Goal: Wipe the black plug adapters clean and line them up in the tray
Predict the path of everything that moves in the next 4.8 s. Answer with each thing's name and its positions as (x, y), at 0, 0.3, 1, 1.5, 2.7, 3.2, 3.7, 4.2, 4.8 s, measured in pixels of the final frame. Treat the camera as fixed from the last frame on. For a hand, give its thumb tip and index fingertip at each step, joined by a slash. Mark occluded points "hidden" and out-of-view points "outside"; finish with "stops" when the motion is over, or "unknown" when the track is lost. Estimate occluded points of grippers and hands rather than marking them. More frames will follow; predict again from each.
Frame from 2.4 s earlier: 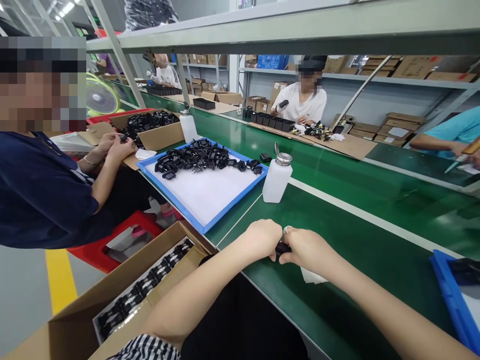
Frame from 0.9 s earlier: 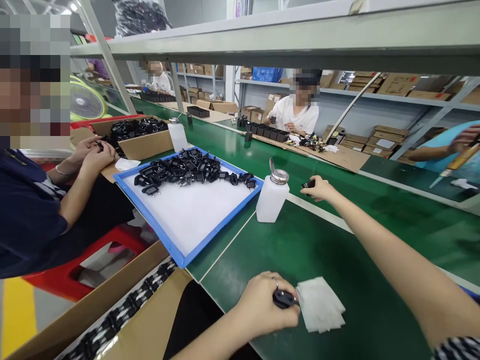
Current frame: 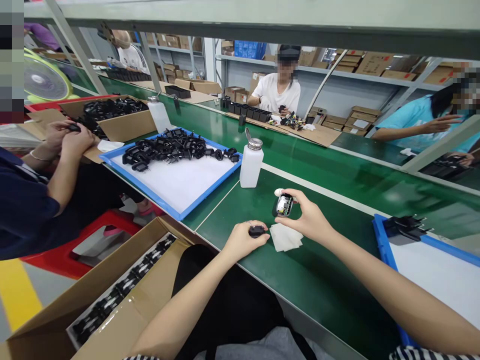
black plug adapter: (257, 231) (240, 222) (236, 217) stops
black plug adapter: (284, 205) (281, 210) (261, 236) (258, 241) (261, 238) stops
white wiping cloth: (286, 237) (286, 237) (286, 237) (263, 226) (283, 235) stops
black pronged adapter cap: hidden hidden hidden hidden hidden (213, 160) (259, 212) (272, 224) (270, 227)
left hand: (266, 234)/(266, 232) (248, 218)/(248, 218) (241, 219)/(237, 204) (262, 244)/(255, 237) (214, 165)/(212, 159) (215, 162)/(218, 161) (250, 220)/(251, 212) (261, 245)/(257, 226) (263, 242)/(259, 226)
right hand: (278, 217)/(280, 192) (274, 221)/(277, 199) (279, 227)/(277, 209) (271, 230)/(263, 219) (293, 220)/(296, 209) (292, 214)/(292, 203) (260, 211)/(261, 212) (271, 224)/(267, 219) (272, 226)/(271, 224)

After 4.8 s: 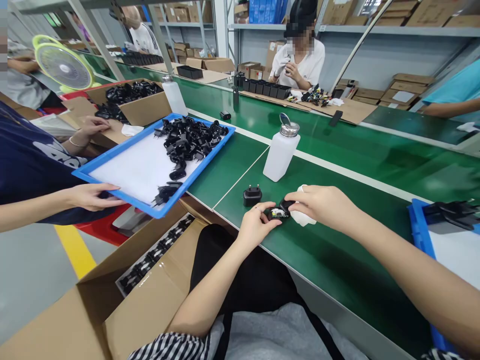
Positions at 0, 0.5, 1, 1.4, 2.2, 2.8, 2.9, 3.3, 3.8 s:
black plug adapter: (253, 196) (253, 196) (253, 196) (253, 196) (253, 196) (253, 196) (253, 196) (253, 196) (314, 207)
black plug adapter: (275, 214) (274, 212) (278, 214) (278, 214) (282, 214) (283, 212) (283, 213) (264, 208) (317, 226)
black pronged adapter cap: (287, 206) (282, 208) (280, 212) (280, 211) (282, 211) (272, 206) (270, 206) (265, 203) (319, 225)
right hand: (290, 205)/(289, 203) (286, 211)/(279, 194) (286, 217)/(281, 213) (286, 216)/(281, 211) (282, 217)/(275, 211) (279, 219)/(275, 213) (280, 219)/(275, 213) (269, 212)/(267, 198) (314, 242)/(311, 199)

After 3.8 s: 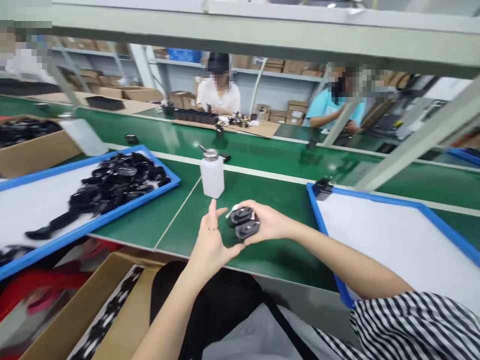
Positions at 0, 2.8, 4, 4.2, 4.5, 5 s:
white wiping cloth: (232, 229) (232, 229) (204, 218) (230, 216) (234, 208) (234, 208)
right hand: (247, 244)/(237, 209) (202, 224)/(208, 208) (219, 222)/(208, 212) (233, 205)/(229, 196) (245, 202)/(250, 186) (221, 208)/(219, 205)

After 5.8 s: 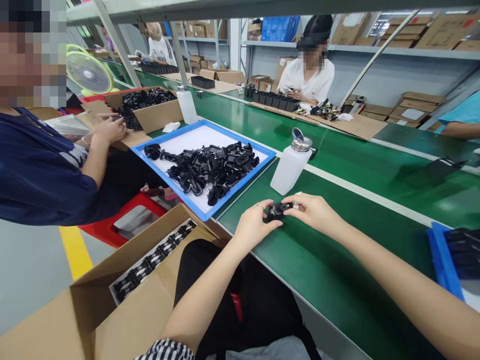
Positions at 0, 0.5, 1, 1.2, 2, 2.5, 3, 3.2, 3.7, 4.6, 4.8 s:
black plug adapter: (274, 213) (283, 208) (284, 209) (277, 211) (267, 200) stops
black pronged adapter cap: (283, 208) (286, 204) (280, 207) (278, 207) (266, 195) stops
black plug adapter: (312, 152) (312, 152) (312, 152) (312, 152) (355, 194) (285, 225) (285, 225) (286, 224) (284, 226) (282, 225) (280, 226)
black pronged adapter cap: hidden hidden hidden hidden (215, 192) (252, 226) (301, 224) (308, 209) (304, 208) (294, 221) (291, 219)
left hand: (277, 219)/(272, 201) (278, 217)/(274, 214) (280, 218)/(275, 212) (281, 218)/(278, 205) (215, 195)/(210, 188) (253, 229)/(257, 215) (282, 239)/(280, 220) (285, 231)/(286, 211) (287, 233)/(291, 211) (286, 234)/(282, 213) (287, 234)/(282, 213)
right hand: (284, 208)/(280, 205) (282, 214)/(274, 209) (284, 215)/(276, 211) (317, 204)/(314, 201) (347, 198)/(348, 193) (300, 214)/(296, 206) (300, 229)/(300, 226) (307, 210)/(309, 210) (305, 206)/(302, 208) (291, 236)/(289, 217) (287, 226)/(296, 221)

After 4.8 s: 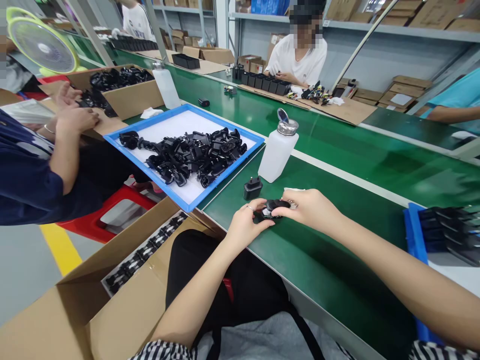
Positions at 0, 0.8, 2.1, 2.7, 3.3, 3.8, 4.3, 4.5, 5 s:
black plug adapter: (253, 189) (253, 189) (253, 189) (250, 185) outside (475, 269) (473, 266) hidden hidden
black plug adapter: (265, 214) (272, 214) (276, 213) (255, 195) outside (478, 283) (477, 279) hidden hidden
black pronged adapter cap: (277, 206) (274, 211) hidden (256, 191) hidden hidden hidden hidden hidden
left hand: (272, 221)/(268, 201) (272, 221)/(269, 205) (266, 222)/(265, 213) (258, 208)/(235, 172) (280, 239)/(280, 217) (279, 239)/(277, 241) (278, 240)/(277, 242) (276, 236)/(276, 238) (268, 239)/(269, 244)
right hand: (272, 214)/(281, 209) (274, 216)/(273, 211) (274, 220)/(276, 215) (260, 201)/(260, 172) outside (451, 277)/(446, 269) (445, 201)/(452, 174) (326, 162)/(330, 150) (281, 135)/(290, 126)

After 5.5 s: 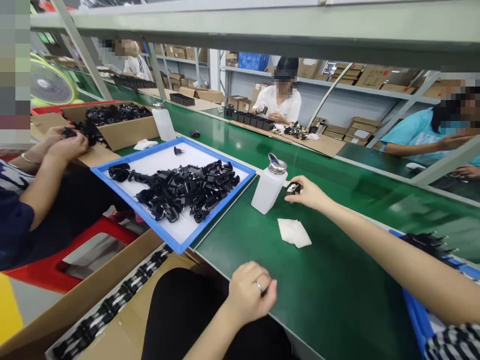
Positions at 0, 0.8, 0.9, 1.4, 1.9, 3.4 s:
white wiping cloth: (294, 233) (286, 226) (275, 220) (291, 246) (270, 248) (295, 252)
black plug adapter: (293, 188) (262, 249) (261, 250) (259, 248) (250, 250) (261, 248)
left hand: (272, 279)/(271, 287) (268, 251)/(260, 232) (266, 251)/(257, 226) (265, 250)/(252, 218) (261, 249)/(250, 216) (165, 222)/(171, 214)
right hand: (284, 198)/(289, 184) (287, 225)/(287, 224) (279, 225)/(274, 216) (295, 239)/(282, 224) (286, 252)/(264, 242) (212, 277)/(196, 265)

